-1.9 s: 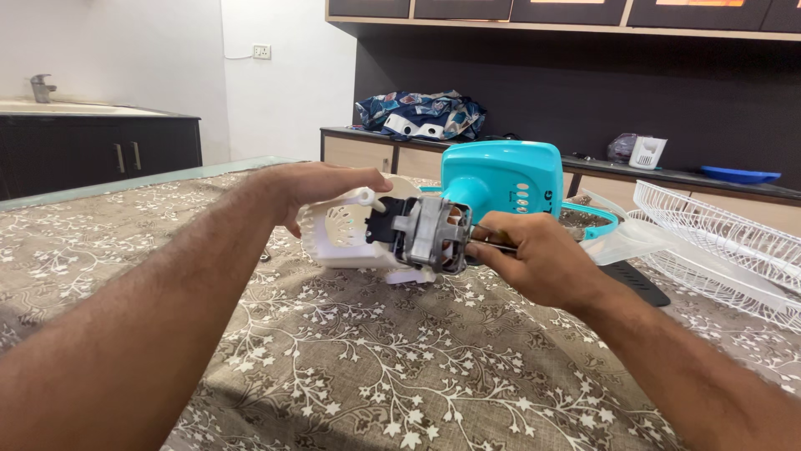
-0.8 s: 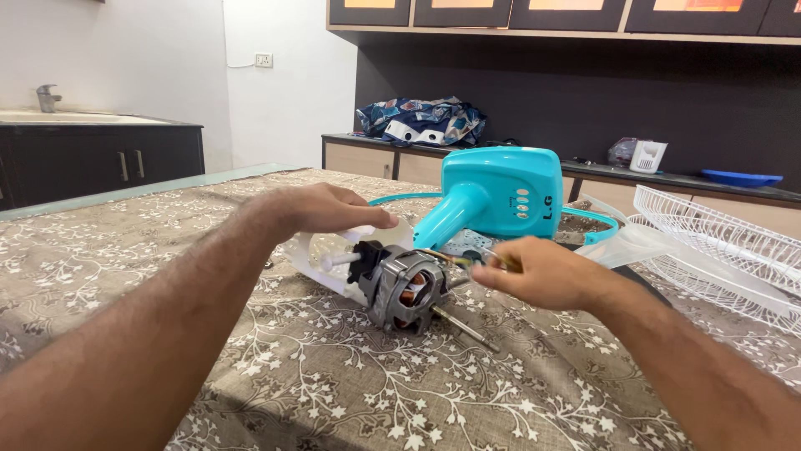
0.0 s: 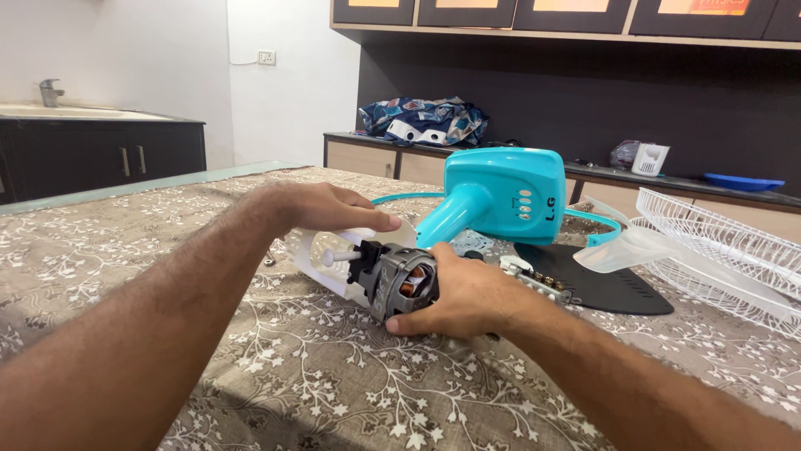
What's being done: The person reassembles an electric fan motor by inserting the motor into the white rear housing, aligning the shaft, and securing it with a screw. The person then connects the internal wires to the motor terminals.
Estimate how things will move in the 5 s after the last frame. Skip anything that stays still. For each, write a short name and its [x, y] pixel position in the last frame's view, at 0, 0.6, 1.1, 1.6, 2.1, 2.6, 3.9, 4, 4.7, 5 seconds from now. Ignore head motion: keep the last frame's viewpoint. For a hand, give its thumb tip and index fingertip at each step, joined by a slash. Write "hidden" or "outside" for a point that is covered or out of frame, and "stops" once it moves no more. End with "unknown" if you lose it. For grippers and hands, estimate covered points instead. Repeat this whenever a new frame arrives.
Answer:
grey metal fan motor: [400, 284] [406, 286] [406, 263] [411, 266] [425, 259] [433, 265] [391, 286] [385, 287] stops
white plastic rear motor housing: [338, 259] [344, 252] [348, 247] [360, 250] [376, 250] [383, 252] [350, 266] [344, 263] [341, 258] [345, 253]
left hand: [393, 224]/[374, 216] [369, 202]/[360, 204] [371, 198]/[361, 218] [376, 198]/[370, 216] [392, 196]/[379, 216] [407, 236]/[394, 206] [408, 247]/[394, 224] [398, 244]/[388, 218] [373, 247]/[374, 214] [381, 247]/[377, 216]
right hand: [397, 331]/[440, 263] [410, 329]/[423, 262] [420, 306]/[427, 241] [413, 310]/[429, 253] [429, 303]/[446, 235] [436, 307]/[445, 237] [422, 324]/[427, 240] [417, 324]/[423, 240] stops

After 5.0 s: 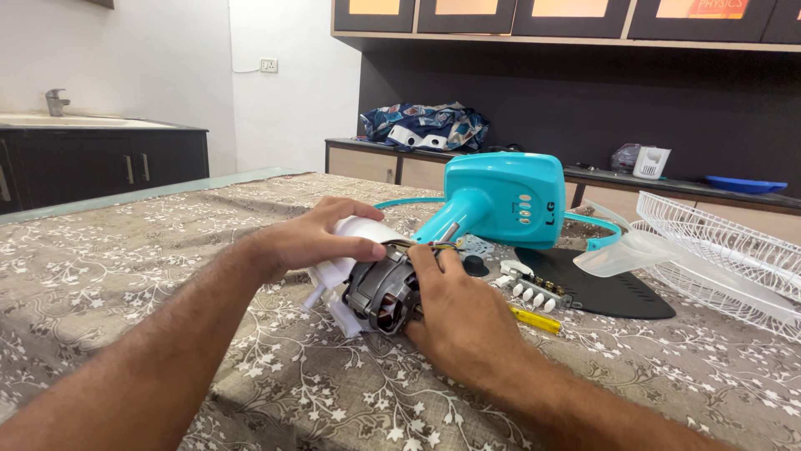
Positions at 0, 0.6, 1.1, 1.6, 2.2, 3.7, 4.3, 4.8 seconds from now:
grey metal fan motor: [382, 293] [406, 289] [410, 289] [410, 289] [411, 286] [481, 284] [452, 254] [455, 254]
white plastic rear motor housing: [347, 261] [361, 267] [367, 271] [369, 272] [371, 258] [418, 230] [378, 220] [368, 238]
left hand: [382, 255]/[378, 224] [417, 257]/[397, 225] [421, 254]/[400, 228] [425, 251]/[401, 229] [373, 198]/[369, 214] [412, 226]/[369, 163] [337, 181]/[351, 211] [330, 202]/[325, 222]
right hand: [416, 332]/[421, 252] [410, 332]/[447, 266] [405, 330]/[452, 265] [419, 334]/[450, 258] [412, 324]/[472, 283] [475, 305]/[476, 250] [464, 291]/[471, 265] [469, 289]/[471, 259]

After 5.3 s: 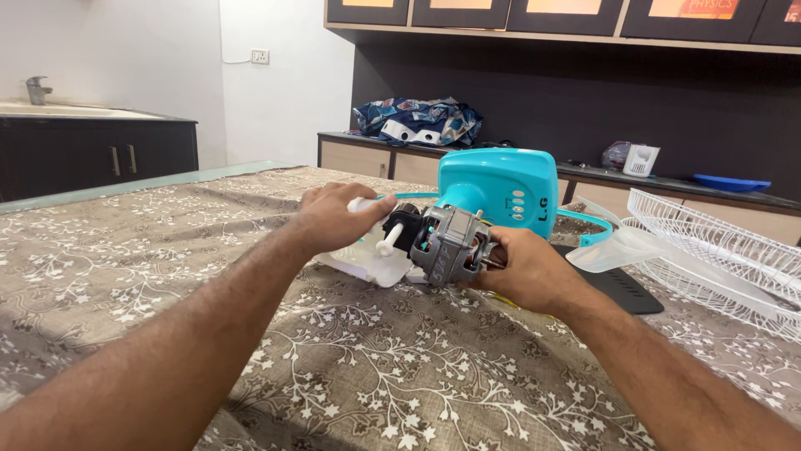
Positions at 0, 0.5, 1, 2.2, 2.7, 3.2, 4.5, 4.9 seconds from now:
grey metal fan motor: [448, 246] [451, 248] [461, 247] [469, 227] [466, 235] [461, 257] [482, 242] [489, 219]
white plastic rear motor housing: [363, 246] [367, 248] [369, 244] [369, 244] [385, 238] [415, 258] [392, 238] [384, 241]
left hand: [392, 201]/[374, 199] [396, 206]/[376, 201] [388, 182]/[379, 182] [414, 186]/[404, 184] [368, 262]/[382, 196] [388, 292]/[422, 207] [384, 273]/[365, 200] [373, 229]/[361, 208]
right hand: [464, 284]/[469, 259] [467, 285]/[472, 263] [475, 285]/[484, 261] [496, 257]/[491, 222] [481, 263]/[488, 250] [478, 293]/[481, 274] [501, 275]/[499, 258] [502, 254]/[510, 241]

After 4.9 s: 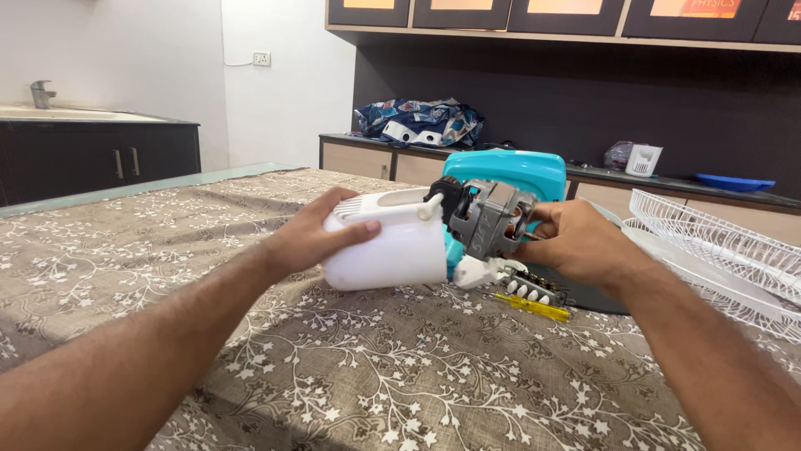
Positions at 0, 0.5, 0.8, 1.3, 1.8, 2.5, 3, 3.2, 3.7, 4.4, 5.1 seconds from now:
grey metal fan motor: [491, 219] [495, 205] [487, 209] [459, 237] [468, 239] [492, 248] [510, 254] [502, 250] [507, 261] [487, 266] [453, 278]
white plastic rear motor housing: [386, 242] [353, 241] [348, 230] [371, 249] [384, 243] [419, 252] [436, 266] [429, 259] [438, 267] [431, 254] [418, 271]
left hand: [375, 229]/[362, 209] [334, 196]/[346, 222] [324, 186]/[341, 207] [365, 196]/[369, 220] [370, 191]/[380, 227] [402, 205]/[399, 227] [420, 206]/[415, 234] [413, 201]/[403, 228] [423, 207]/[418, 233] [406, 204]/[399, 199] [417, 215]/[394, 214]
right hand: [504, 254]/[512, 241] [513, 239]/[517, 212] [513, 238]/[516, 201] [486, 260]/[487, 208] [483, 264]/[481, 229] [482, 281]/[498, 276] [480, 285]/[482, 265] [474, 283]/[484, 260] [484, 295]/[474, 262] [457, 291]/[448, 257] [441, 304]/[452, 272]

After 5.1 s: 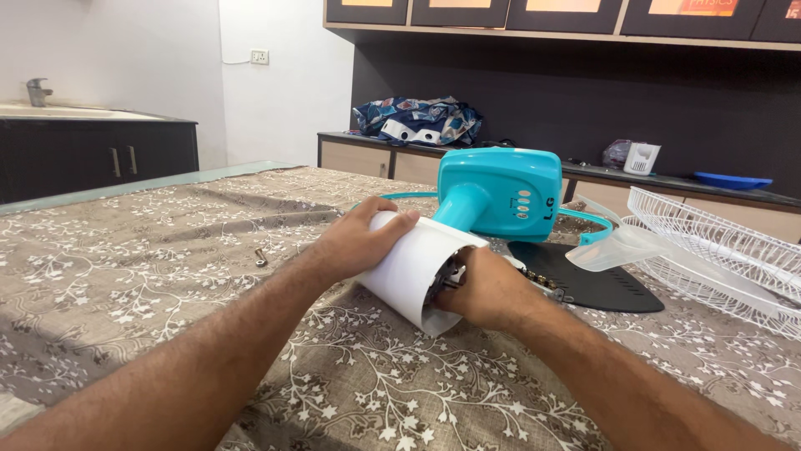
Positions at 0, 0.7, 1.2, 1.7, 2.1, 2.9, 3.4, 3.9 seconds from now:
grey metal fan motor: [448, 277] [432, 285] [424, 287] [378, 273] [384, 282] [382, 274] [375, 265] [370, 268]
white plastic rear motor housing: [413, 269] [404, 272] [400, 275] [371, 261] [376, 267] [376, 262] [370, 256] [367, 257]
left hand: [412, 214]/[389, 212] [391, 225]/[377, 209] [386, 225]/[378, 210] [397, 211]/[409, 209] [411, 269]/[406, 224] [396, 269]/[407, 218] [368, 239]/[394, 207] [388, 251]/[398, 215]
right hand: [436, 302]/[447, 271] [474, 244]/[468, 258] [456, 252]/[449, 270] [419, 255]/[416, 255] [431, 271]/[422, 264] [431, 263]/[430, 251] [426, 264]/[427, 271] [437, 254]/[465, 240]

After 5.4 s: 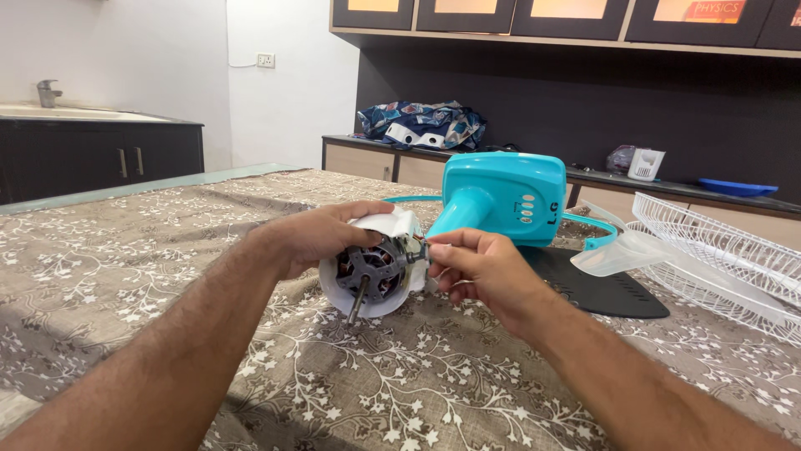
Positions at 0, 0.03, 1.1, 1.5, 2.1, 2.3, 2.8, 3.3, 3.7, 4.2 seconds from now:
grey metal fan motor: [372, 271] [371, 271] [373, 273] [373, 272] [378, 274] [377, 276] [373, 271] [379, 268] [393, 272] [394, 272]
white plastic rear motor housing: [372, 257] [371, 257] [373, 257] [373, 257] [378, 259] [377, 262] [374, 258] [380, 256] [392, 260] [391, 260]
left hand: [380, 238]/[392, 211] [380, 239]/[393, 211] [388, 246]/[399, 212] [390, 246]/[399, 211] [397, 249]/[406, 213] [397, 251]/[409, 215] [386, 243]/[397, 208] [392, 241]/[400, 208] [404, 240]/[398, 212] [390, 242]/[377, 223]
right hand: [436, 248]/[427, 246] [438, 247]/[429, 243] [426, 264]/[425, 240] [429, 281]/[439, 233] [457, 241]/[467, 242] [481, 252]/[475, 243] [444, 258]/[469, 302] [406, 287]/[425, 286] [425, 279]/[438, 284] [429, 268]/[435, 267]

